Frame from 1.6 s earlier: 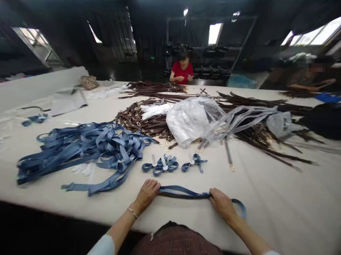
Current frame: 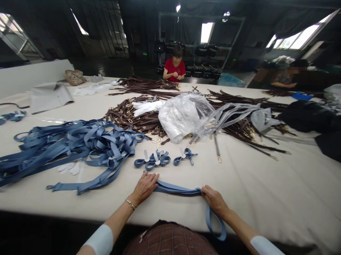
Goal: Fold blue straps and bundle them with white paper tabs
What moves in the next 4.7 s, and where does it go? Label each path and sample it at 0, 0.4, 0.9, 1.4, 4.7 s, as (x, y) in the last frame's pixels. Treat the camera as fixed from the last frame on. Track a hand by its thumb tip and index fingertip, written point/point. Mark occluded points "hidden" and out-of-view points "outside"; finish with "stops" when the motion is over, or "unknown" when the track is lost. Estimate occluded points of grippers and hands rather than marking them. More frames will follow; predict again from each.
blue strap: (181, 190) (180, 187) (181, 187) (171, 184) (55, 190)
left hand: (156, 182)/(160, 176) (155, 184)/(157, 184) (152, 181)/(152, 182) (150, 187)/(153, 182) (50, 189)/(65, 186)
right hand: (205, 193)/(203, 197) (206, 191)/(200, 191) (203, 195)/(205, 199) (191, 185)/(189, 186) (85, 172)/(84, 172)

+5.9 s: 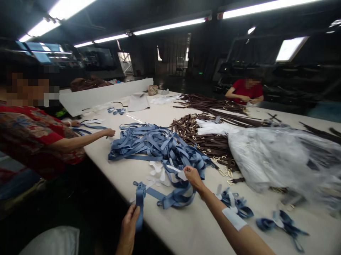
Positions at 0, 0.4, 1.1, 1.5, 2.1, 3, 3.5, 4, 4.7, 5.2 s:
blue strap: (140, 202) (205, 204) outside (243, 248) (260, 235) outside outside (251, 250) (252, 254) outside
white paper tab: (178, 171) (285, 223) outside (293, 254) outside outside (254, 252) (257, 247) (251, 247) (248, 251)
white paper tab: (178, 171) (290, 240) outside outside stops
white paper tab: (178, 171) (292, 241) outside (307, 253) stops
left hand: (141, 206)/(142, 205) (211, 211)/(206, 210) outside outside/(250, 252) (273, 244)/(265, 239) outside (251, 248)/(251, 248) (250, 235)/(252, 238) (249, 235)/(251, 239) (250, 242)/(252, 244)
right hand: (184, 174)/(183, 174) (300, 235)/(297, 228) outside outside outside outside outside (269, 246)/(267, 249) (259, 244)/(261, 247) (255, 236)/(256, 239)

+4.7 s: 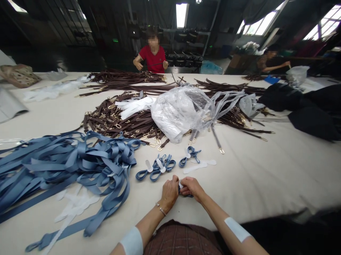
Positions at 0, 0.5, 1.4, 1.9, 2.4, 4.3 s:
blue strap: (181, 190) (184, 193) (179, 193) (157, 153) (144, 156) (144, 156)
blue strap: hidden hidden hidden hidden (113, 185) (186, 159)
white paper tab: (180, 186) (179, 190) (175, 183) (154, 158) (145, 161) (145, 161)
left hand: (175, 182)/(178, 182) (177, 185)/(179, 185) (174, 196)/(179, 195) (150, 163)/(152, 151) (118, 178)/(114, 178) (121, 165)/(136, 171)
right hand: (181, 183)/(182, 183) (177, 181)/(179, 181) (173, 173)/(174, 176) (181, 161)/(181, 162) (192, 185)/(193, 187) (219, 159)/(217, 160)

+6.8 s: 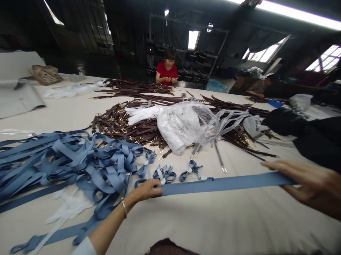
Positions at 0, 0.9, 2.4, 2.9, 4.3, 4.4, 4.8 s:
blue strap: (224, 184) (186, 203) (183, 208) (184, 204) (177, 209) (179, 204) (184, 198)
left hand: (161, 193)/(156, 194) (147, 203)/(152, 199) (167, 203)/(168, 203) (168, 200)/(168, 201) (171, 216)/(178, 216) (175, 211)/(180, 213) (180, 204)/(181, 202)

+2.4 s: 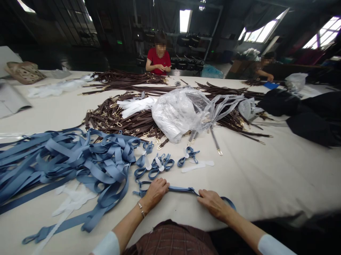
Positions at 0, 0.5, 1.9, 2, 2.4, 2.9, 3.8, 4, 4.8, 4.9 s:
blue strap: (182, 190) (183, 186) (176, 191) (178, 187) (183, 181) (180, 178) (180, 183) (182, 183) (173, 177) (171, 176)
left hand: (166, 188)/(167, 187) (167, 184)/(168, 186) (170, 197)/(177, 197) (174, 193)/(179, 194) (179, 186)/(180, 185) (175, 184)/(178, 177) (177, 185)/(177, 176) (177, 184)/(180, 180) (171, 175)/(171, 184) (171, 174)/(170, 183)
right hand: (203, 199)/(200, 201) (195, 193)/(197, 193) (182, 181)/(182, 177) (182, 182)/(179, 175) (182, 191)/(181, 184) (186, 183)/(181, 170) (181, 184)/(183, 181) (181, 185)/(182, 182) (205, 165)/(205, 165) (203, 166)/(205, 166)

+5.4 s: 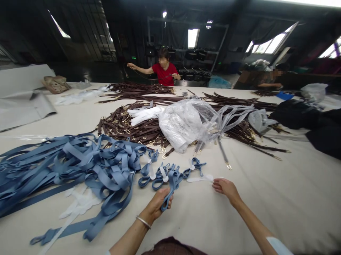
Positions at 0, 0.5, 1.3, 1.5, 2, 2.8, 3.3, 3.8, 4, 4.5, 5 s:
blue strap: (171, 187) (181, 180) (193, 190) (191, 190) (185, 198) (175, 203) (177, 203) (178, 203) (182, 207) (181, 202) (187, 215)
white paper tab: (202, 178) (201, 195) (197, 219) (194, 215) (177, 202) (178, 198) (179, 198) (178, 202) (180, 205) (184, 199) (182, 204)
left hand: (172, 185)/(171, 193) (180, 180)/(181, 185) (187, 192)/(188, 184) (184, 192)/(182, 188) (175, 197)/(176, 198) (173, 194)/(174, 194) (173, 195)/(175, 195) (174, 200)/(177, 199) (174, 203)/(179, 203) (180, 204)/(180, 205) (178, 217)/(177, 217)
right hand: (218, 180)/(213, 182) (201, 190)/(200, 190) (186, 194)/(187, 197) (187, 199)/(184, 197) (179, 211)/(178, 215) (178, 198)/(180, 198) (178, 193)/(179, 195) (177, 193)/(178, 193) (180, 193)/(180, 193) (182, 182)/(183, 185) (180, 191)/(181, 193)

